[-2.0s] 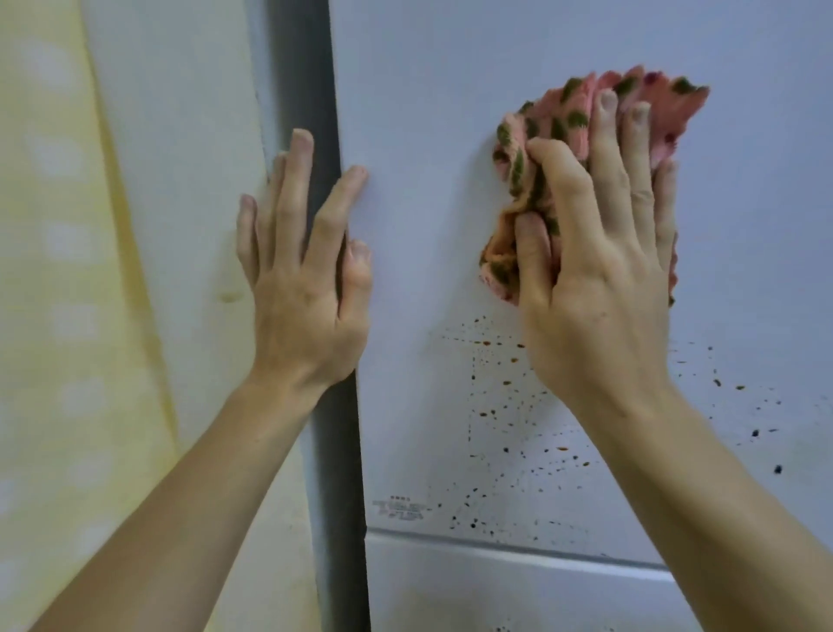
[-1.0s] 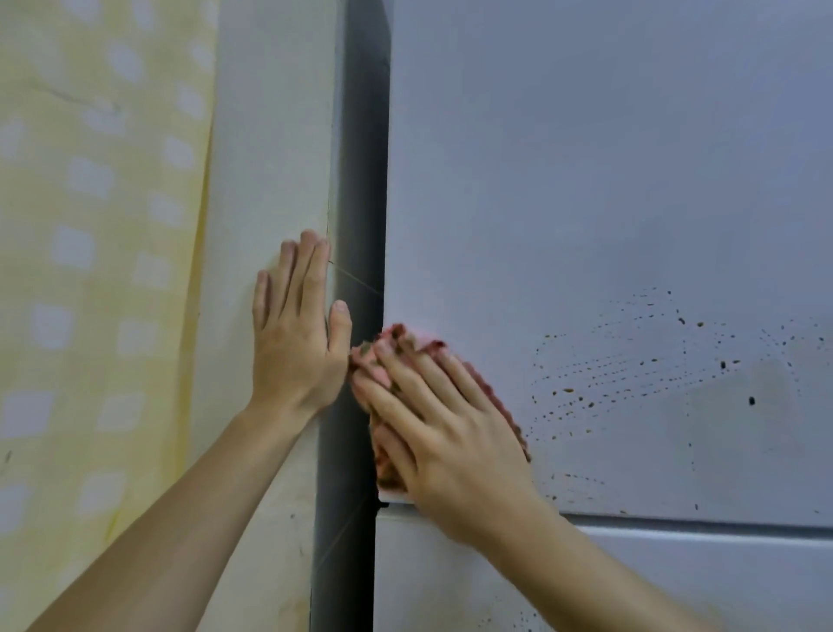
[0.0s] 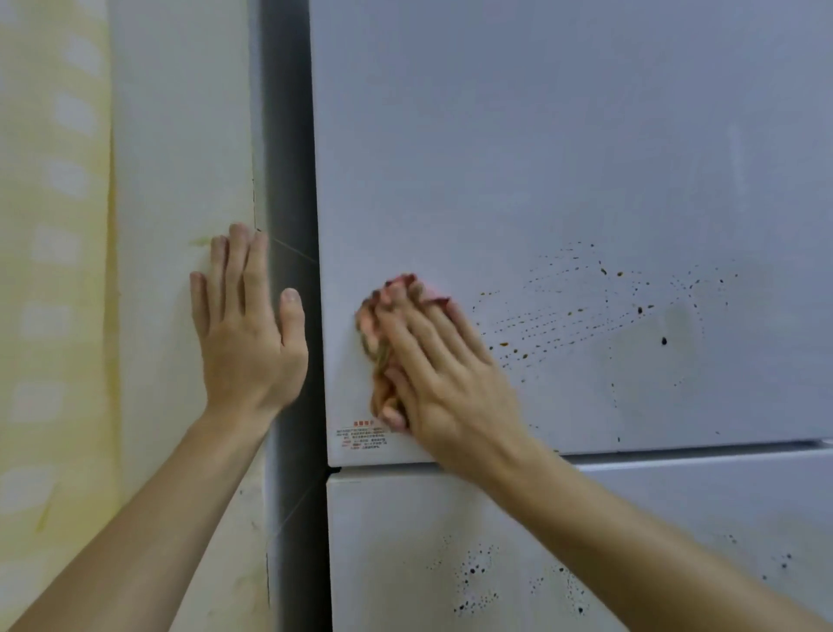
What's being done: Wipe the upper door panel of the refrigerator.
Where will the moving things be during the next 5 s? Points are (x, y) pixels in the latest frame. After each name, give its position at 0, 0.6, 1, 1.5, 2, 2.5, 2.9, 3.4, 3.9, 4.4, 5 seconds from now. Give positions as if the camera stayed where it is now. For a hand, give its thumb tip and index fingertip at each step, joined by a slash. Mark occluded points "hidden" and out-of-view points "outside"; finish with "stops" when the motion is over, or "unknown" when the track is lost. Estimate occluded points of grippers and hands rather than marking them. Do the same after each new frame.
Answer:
pink leaf-patterned cleaning cloth: (414, 349) (475, 380) (526, 286) (545, 294) (558, 373) (596, 321) (636, 340) (692, 370) (739, 255) (776, 276) (795, 379)
left hand: (283, 290)/(250, 230) (383, 325)/(354, 254) (406, 332)/(382, 263) (440, 328)/(422, 265) (470, 335)/(466, 275) (484, 338)/(477, 278) (530, 342)/(522, 291) (544, 348)/(535, 287) (549, 340)/(531, 288) (550, 337)/(542, 281) (555, 344)/(545, 280)
right hand: (397, 352)/(401, 288) (448, 395)/(445, 336) (491, 302)/(509, 244) (506, 300)/(518, 241) (530, 379)/(536, 320) (563, 333)/(579, 274) (599, 348)/(610, 285) (657, 379)/(669, 318) (704, 261)/(716, 202) (739, 278)/(756, 227) (800, 364)/outside

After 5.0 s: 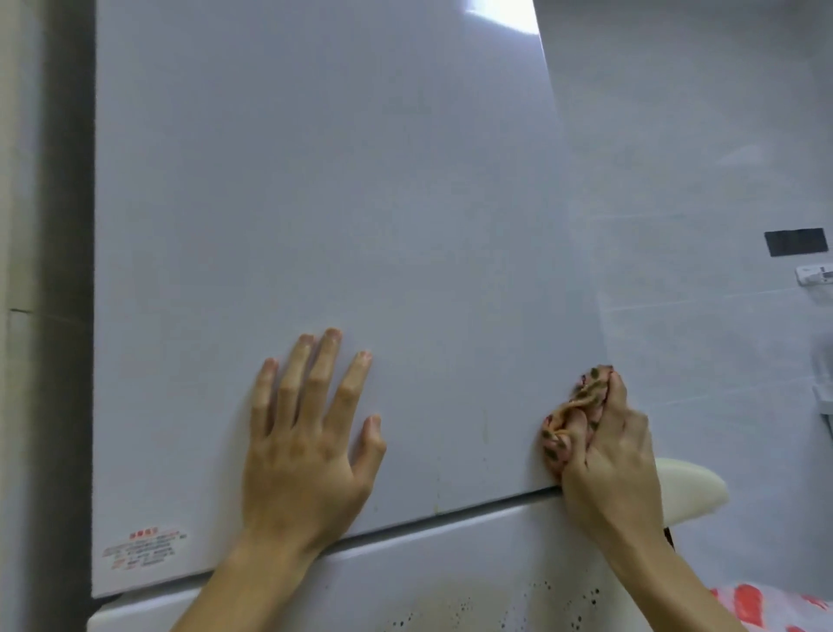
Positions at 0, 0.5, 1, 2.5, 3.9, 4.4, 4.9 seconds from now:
pink leaf-patterned cleaning cloth: (582, 420) (548, 415) (506, 278) (504, 405) (575, 409) (313, 462) (574, 388)
left hand: (366, 411)/(354, 348) (364, 410)/(352, 347) (348, 409)/(348, 353) (230, 420)/(228, 358) stops
right hand: (580, 407)/(615, 368) (517, 430)/(534, 371) (476, 282)/(494, 233) (480, 413)/(497, 350) (561, 409)/(603, 368) (272, 486)/(300, 411) (561, 394)/(607, 350)

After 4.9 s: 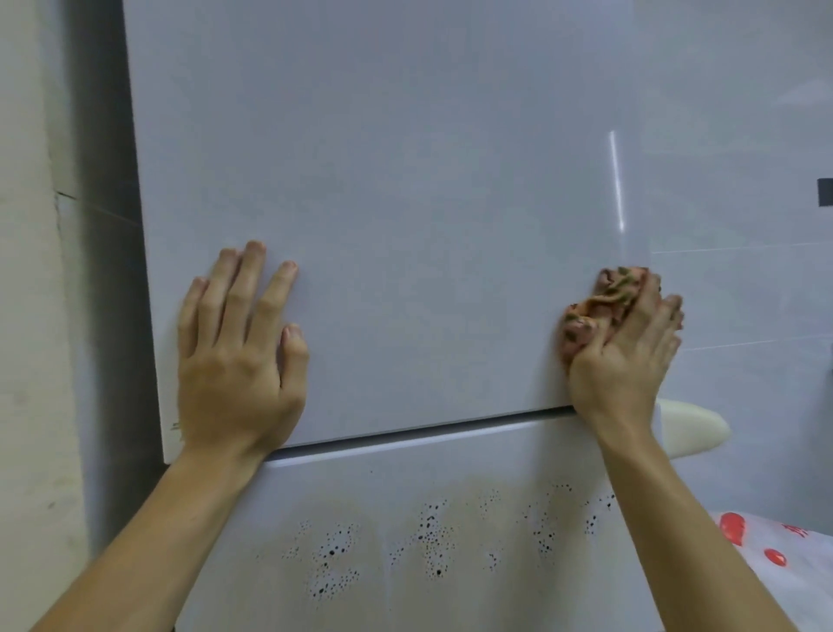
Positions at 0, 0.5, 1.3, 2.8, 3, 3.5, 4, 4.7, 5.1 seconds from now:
pink leaf-patterned cleaning cloth: (618, 313) (351, 281) (201, 290) (627, 310) (479, 325) (560, 316) (394, 235) (575, 222) (407, 172)
left hand: (282, 318)/(277, 256) (176, 322)/(161, 253) (84, 337)/(59, 262) (259, 325)/(238, 260) (260, 325)/(239, 262) (258, 324)/(238, 261) (242, 328)/(232, 261) (232, 304)/(218, 254) (204, 307)/(209, 251)
right hand: (606, 317)/(658, 277) (311, 288)/(342, 223) (148, 320)/(155, 238) (615, 309)/(659, 284) (440, 331)/(482, 285) (538, 321)/(567, 270) (348, 250)/(376, 188) (560, 219)/(609, 188) (355, 182)/(397, 128)

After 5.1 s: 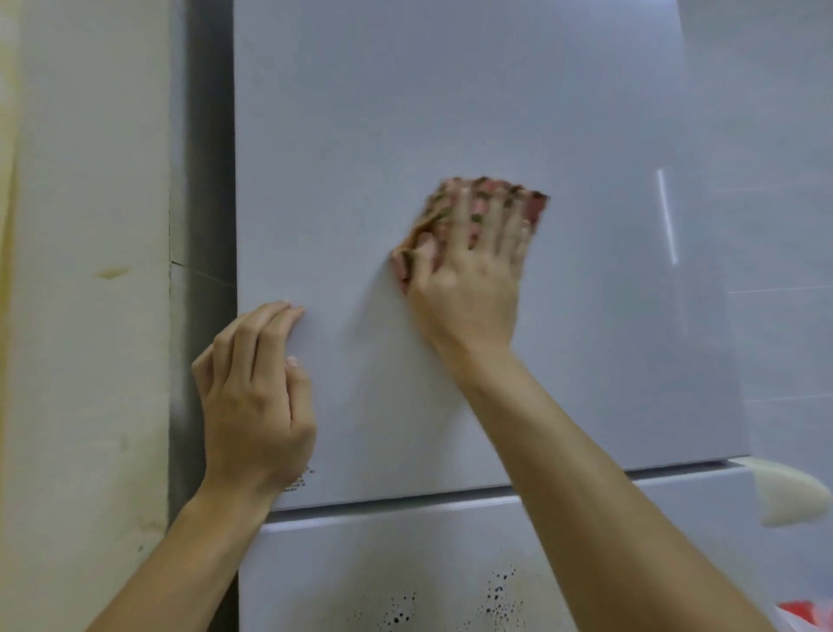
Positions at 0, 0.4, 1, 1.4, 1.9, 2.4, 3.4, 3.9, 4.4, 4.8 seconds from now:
pink leaf-patterned cleaning cloth: (469, 232) (270, 320) (649, 358) (434, 385) (477, 412) (663, 389) (651, 408) (356, 432) (422, 431) (709, 410)
left hand: (283, 361)/(289, 310) (198, 389)/(182, 330) (297, 393)/(282, 330) (284, 393)/(283, 332) (316, 391)/(303, 333) (297, 387)/(293, 334) (298, 390)/(296, 343) (207, 418)/(195, 356) (292, 437)/(262, 368) (363, 437)/(349, 376)
right hand: (421, 243)/(459, 192) (239, 339)/(248, 275) (635, 361)/(679, 316) (402, 400)/(437, 339) (458, 423)/(468, 361) (643, 391)/(671, 340) (621, 427)/(631, 362) (301, 461)/(322, 383) (392, 458)/(402, 386) (675, 419)/(691, 360)

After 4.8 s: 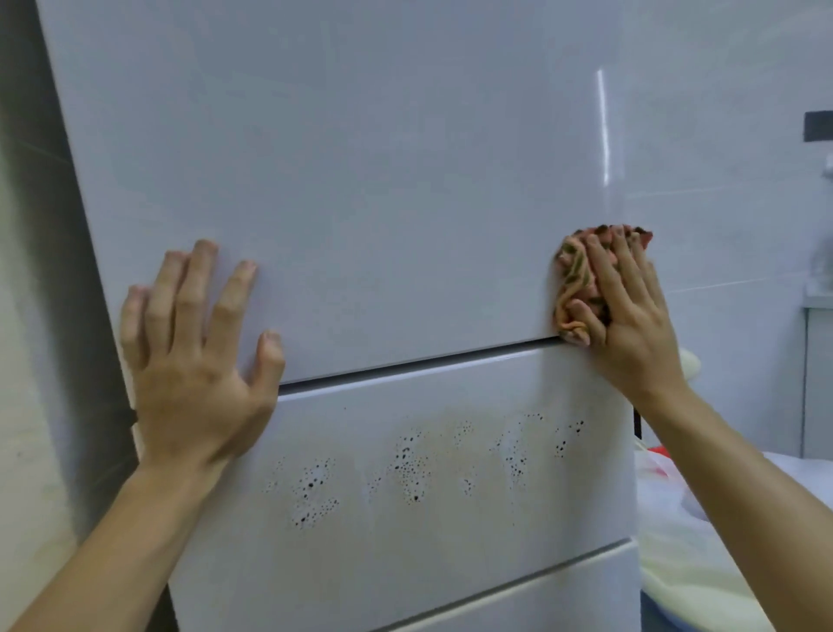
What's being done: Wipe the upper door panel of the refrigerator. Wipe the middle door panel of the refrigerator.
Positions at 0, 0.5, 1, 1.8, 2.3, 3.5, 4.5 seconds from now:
pink leaf-patterned cleaning cloth: (599, 281) (422, 339) (360, 486) (396, 468) (406, 474) (363, 530) (355, 499)
left hand: (260, 324)/(236, 261) (317, 358)/(330, 319) (335, 449)/(350, 421) (329, 440)/(301, 523) (368, 478)/(396, 465) (347, 424)/(374, 451) (101, 450)/(125, 437)
right hand: (569, 292)/(590, 237) (434, 321)/(439, 276) (357, 458)/(360, 378) (422, 312)/(421, 331) (400, 308)/(419, 304) (377, 493)/(383, 458) (383, 401)/(342, 430)

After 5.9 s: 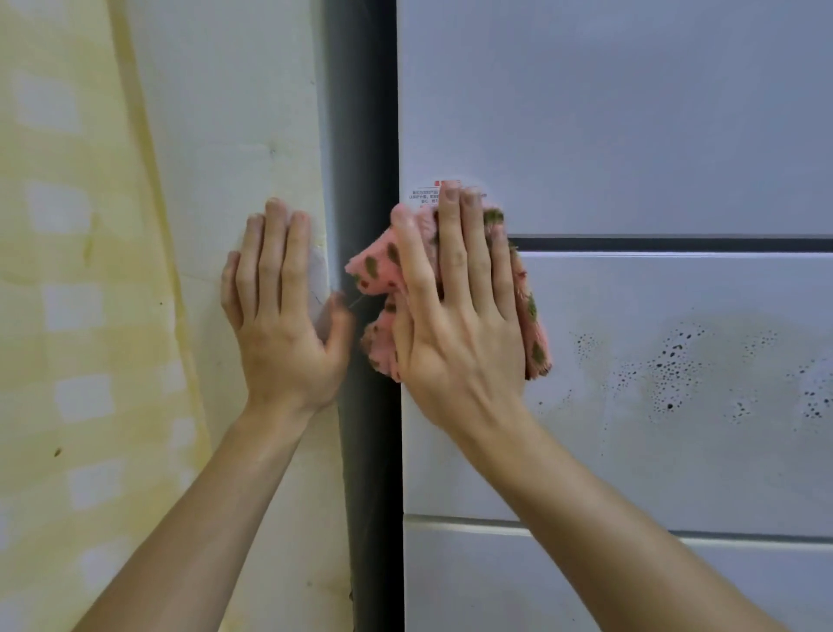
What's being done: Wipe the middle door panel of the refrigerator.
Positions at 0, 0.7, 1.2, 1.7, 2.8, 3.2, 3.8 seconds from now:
pink leaf-patterned cleaning cloth: (449, 293) (521, 275) (509, 445) (532, 413) (627, 412) (655, 382) (736, 325)
left hand: (330, 283)/(285, 215) (328, 288)/(285, 221) (355, 310)/(316, 240) (459, 356)/(461, 281) (502, 345)/(500, 277) (519, 351)/(510, 279) (592, 362)/(586, 290)
right hand: (415, 278)/(422, 205) (526, 249)/(540, 186) (506, 436)/(485, 394) (513, 406)/(537, 368) (592, 391)/(616, 334) (622, 372)/(651, 315) (745, 310)/(781, 252)

